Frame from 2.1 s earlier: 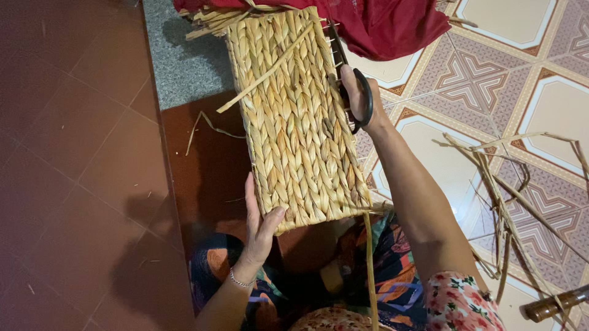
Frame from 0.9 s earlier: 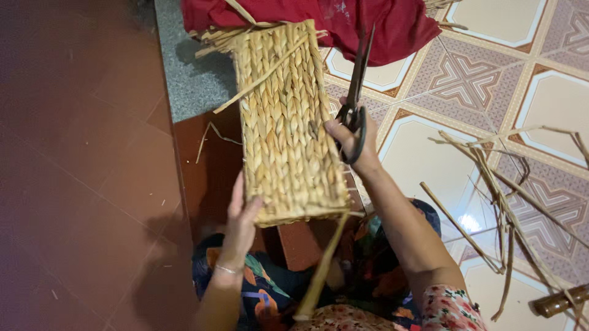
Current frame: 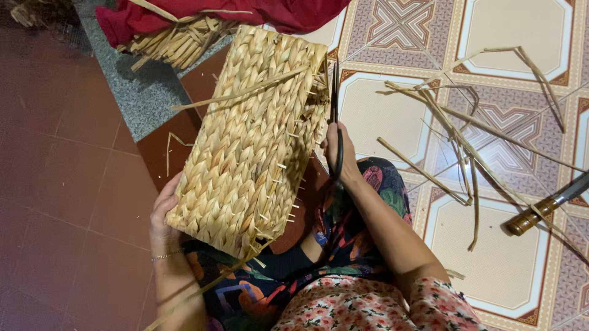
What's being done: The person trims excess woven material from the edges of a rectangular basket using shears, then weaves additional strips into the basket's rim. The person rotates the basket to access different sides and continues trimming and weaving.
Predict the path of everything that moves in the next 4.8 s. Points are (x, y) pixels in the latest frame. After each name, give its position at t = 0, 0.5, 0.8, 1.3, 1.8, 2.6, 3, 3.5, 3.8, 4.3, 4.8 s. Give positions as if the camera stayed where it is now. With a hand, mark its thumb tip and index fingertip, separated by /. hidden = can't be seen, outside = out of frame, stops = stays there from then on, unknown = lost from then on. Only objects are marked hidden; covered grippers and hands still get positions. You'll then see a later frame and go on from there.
rectangular woven basket: (253, 140) (252, 144) (253, 144) (252, 146) (250, 145) (239, 164) stops
black-handled shears: (335, 129) (339, 119) (334, 110) (335, 104) (338, 108) (356, 106) (342, 100) (360, 98) (362, 119) (350, 131) (334, 143)
dried fiber strip: (241, 94) (242, 96) (242, 98) (242, 100) (240, 99) (244, 106) (213, 103) (222, 76) (237, 123) (235, 111) (229, 110)
left hand: (175, 198)/(185, 174) (175, 200)/(186, 173) (174, 204)/(188, 176) (174, 207)/(186, 178) (170, 206)/(184, 180) (247, 106)/(239, 96) (265, 90)/(256, 95) (224, 104)/(213, 102) (244, 136)/(235, 137) (237, 119)/(238, 118) (232, 112)/(231, 117)
right hand: (332, 122)/(325, 125) (338, 114)/(329, 123) (334, 107)/(326, 122) (338, 102)/(324, 109) (343, 104)/(327, 114) (359, 142)/(367, 94) (343, 135)/(352, 86) (357, 130)/(368, 91) (368, 151)/(372, 113) (355, 164)/(356, 120) (353, 179)/(342, 131)

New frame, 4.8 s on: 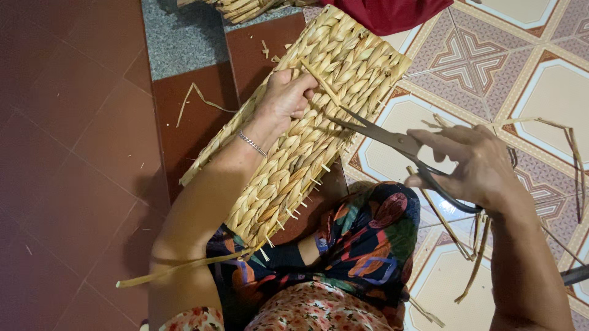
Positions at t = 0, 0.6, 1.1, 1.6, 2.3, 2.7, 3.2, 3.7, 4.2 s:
rectangular woven basket: (297, 129) (297, 129) (297, 129) (297, 129) (297, 114) (283, 101) (275, 108) stops
black-handled shears: (405, 145) (389, 126) (385, 125) (447, 129) (428, 62) (437, 109) (428, 140) (417, 149) (387, 137)
dried fiber strip: (315, 76) (333, 52) (336, 50) (195, 63) (192, 168) (146, 82) (149, 64) (352, 117) (347, 106)
left hand: (316, 79)/(312, 83) (333, 82)/(324, 89) (333, 79)/(329, 83) (215, 71)/(210, 71) (193, 165)/(196, 158) (166, 95)/(169, 87) (166, 76)/(166, 79) (331, 106)/(342, 105) (339, 109)/(334, 111)
right hand: (411, 184)/(416, 138) (384, 163)/(401, 119) (382, 158)/(394, 114) (443, 148)/(455, 129) (434, 51)/(425, 33) (443, 119)/(427, 110) (413, 168)/(436, 131) (423, 174)/(432, 142) (391, 160)/(398, 129)

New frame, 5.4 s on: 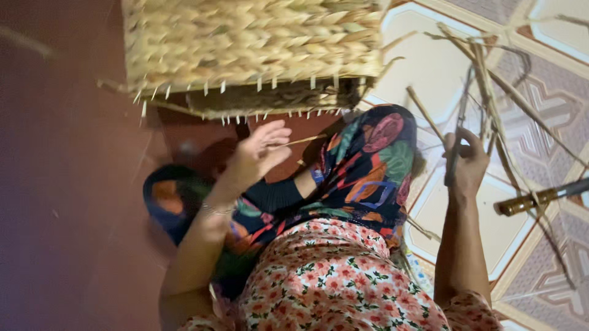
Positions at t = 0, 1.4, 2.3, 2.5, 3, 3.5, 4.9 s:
rectangular woven basket: (253, 51) (217, 42) (215, 65) (215, 65) (214, 68) (221, 71) (223, 64)
black-handled shears: (458, 133) (391, 143) (306, 124) (282, 124) (283, 121) (278, 124) (268, 113)
left hand: (289, 152)/(283, 122) outside (182, 78)/(176, 65) (187, 87)/(180, 77) (168, 106)/(182, 84) (202, 100)/(194, 87) (191, 109)/(202, 89)
right hand: (449, 138)/(460, 131) (383, 161)/(398, 124) (308, 147)/(311, 103) (290, 152)/(285, 111) (292, 149)/(289, 111) (286, 151)/(281, 112) (288, 133)/(269, 97)

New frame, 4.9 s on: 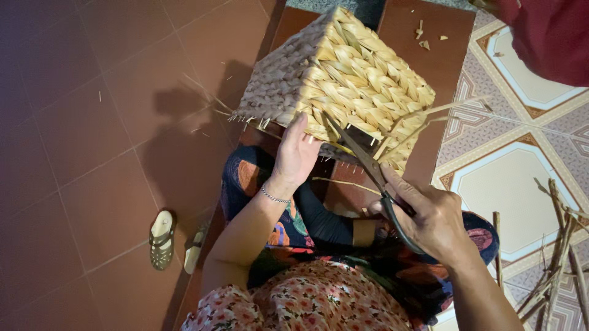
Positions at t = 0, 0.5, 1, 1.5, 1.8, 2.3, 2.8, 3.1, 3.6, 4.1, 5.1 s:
black-handled shears: (375, 175) (376, 173) (378, 171) (378, 171) (386, 171) (373, 171) (362, 174) (380, 176) (381, 173) (370, 173) (379, 176)
left hand: (299, 117)/(316, 102) (296, 116)/(315, 101) (300, 117)/(318, 103) (301, 119)/(317, 105) (300, 120)/(318, 107) (300, 118)/(317, 105) (302, 120)/(318, 107) (289, 113)/(313, 101) (289, 110)/(312, 97) (291, 108)/(318, 94) (293, 113)/(318, 98)
right hand: (381, 202)/(387, 165) (388, 198)/(383, 165) (394, 200)/(381, 164) (390, 194)/(383, 159) (415, 194)/(399, 174) (402, 188)/(383, 157) (403, 192)/(378, 161) (386, 203)/(386, 178) (388, 198)/(385, 160) (394, 194)/(378, 152) (400, 194)/(375, 157)

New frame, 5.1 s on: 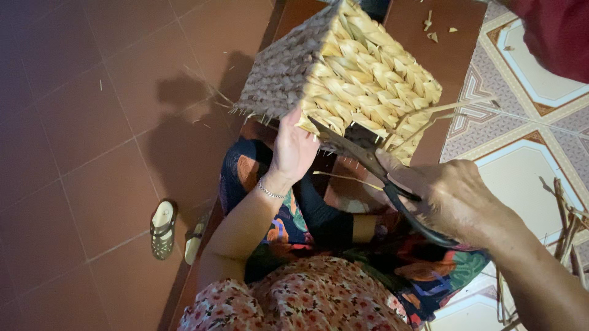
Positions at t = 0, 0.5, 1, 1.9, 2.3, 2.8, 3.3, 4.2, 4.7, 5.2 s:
rectangular woven basket: (342, 77) (338, 81) (339, 85) (341, 78) (339, 83) (343, 84) (336, 96) (332, 96) (335, 93) (335, 87)
black-handled shears: (382, 175) (378, 172) (365, 175) (377, 170) (353, 170) (366, 183) (447, 212) (406, 211) (449, 235) (414, 227)
left hand: (294, 109)/(320, 94) (292, 108)/(318, 93) (292, 108)/(316, 93) (294, 108)/(318, 95) (296, 108)/(319, 93) (305, 108)/(307, 94) (274, 95)/(283, 78) (354, 151)/(353, 126) (357, 154)/(354, 116) (353, 146)/(355, 113)
right hand: (403, 193)/(378, 155) (385, 194)/(389, 166) (367, 195)/(372, 172) (405, 198)/(382, 156) (383, 192)/(368, 160) (359, 211)/(372, 167) (431, 219)/(442, 198) (388, 236)/(411, 199) (426, 237)/(449, 215) (403, 240)/(409, 218)

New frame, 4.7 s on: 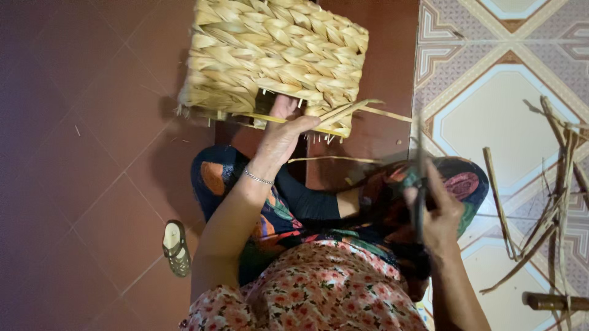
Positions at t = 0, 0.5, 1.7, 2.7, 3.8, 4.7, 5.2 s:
rectangular woven basket: (274, 64) (268, 58) (250, 76) (262, 90) (315, 66) (329, 67) (326, 42)
black-handled shears: (421, 182) (390, 181) (513, 198) (482, 175) stops
left hand: (314, 122)/(304, 83) (305, 116)/(301, 79) (265, 103)/(284, 89) (263, 143)/(270, 137) (381, 154)/(384, 120) (205, 19)/outside (163, 4)/outside
right hand: (403, 188)/(423, 160) (386, 196)/(390, 171) (502, 203)/(510, 200) (359, 135)/(378, 95) (415, 121)/(386, 115) (412, 108)/(417, 87) (414, 95)/(410, 84)

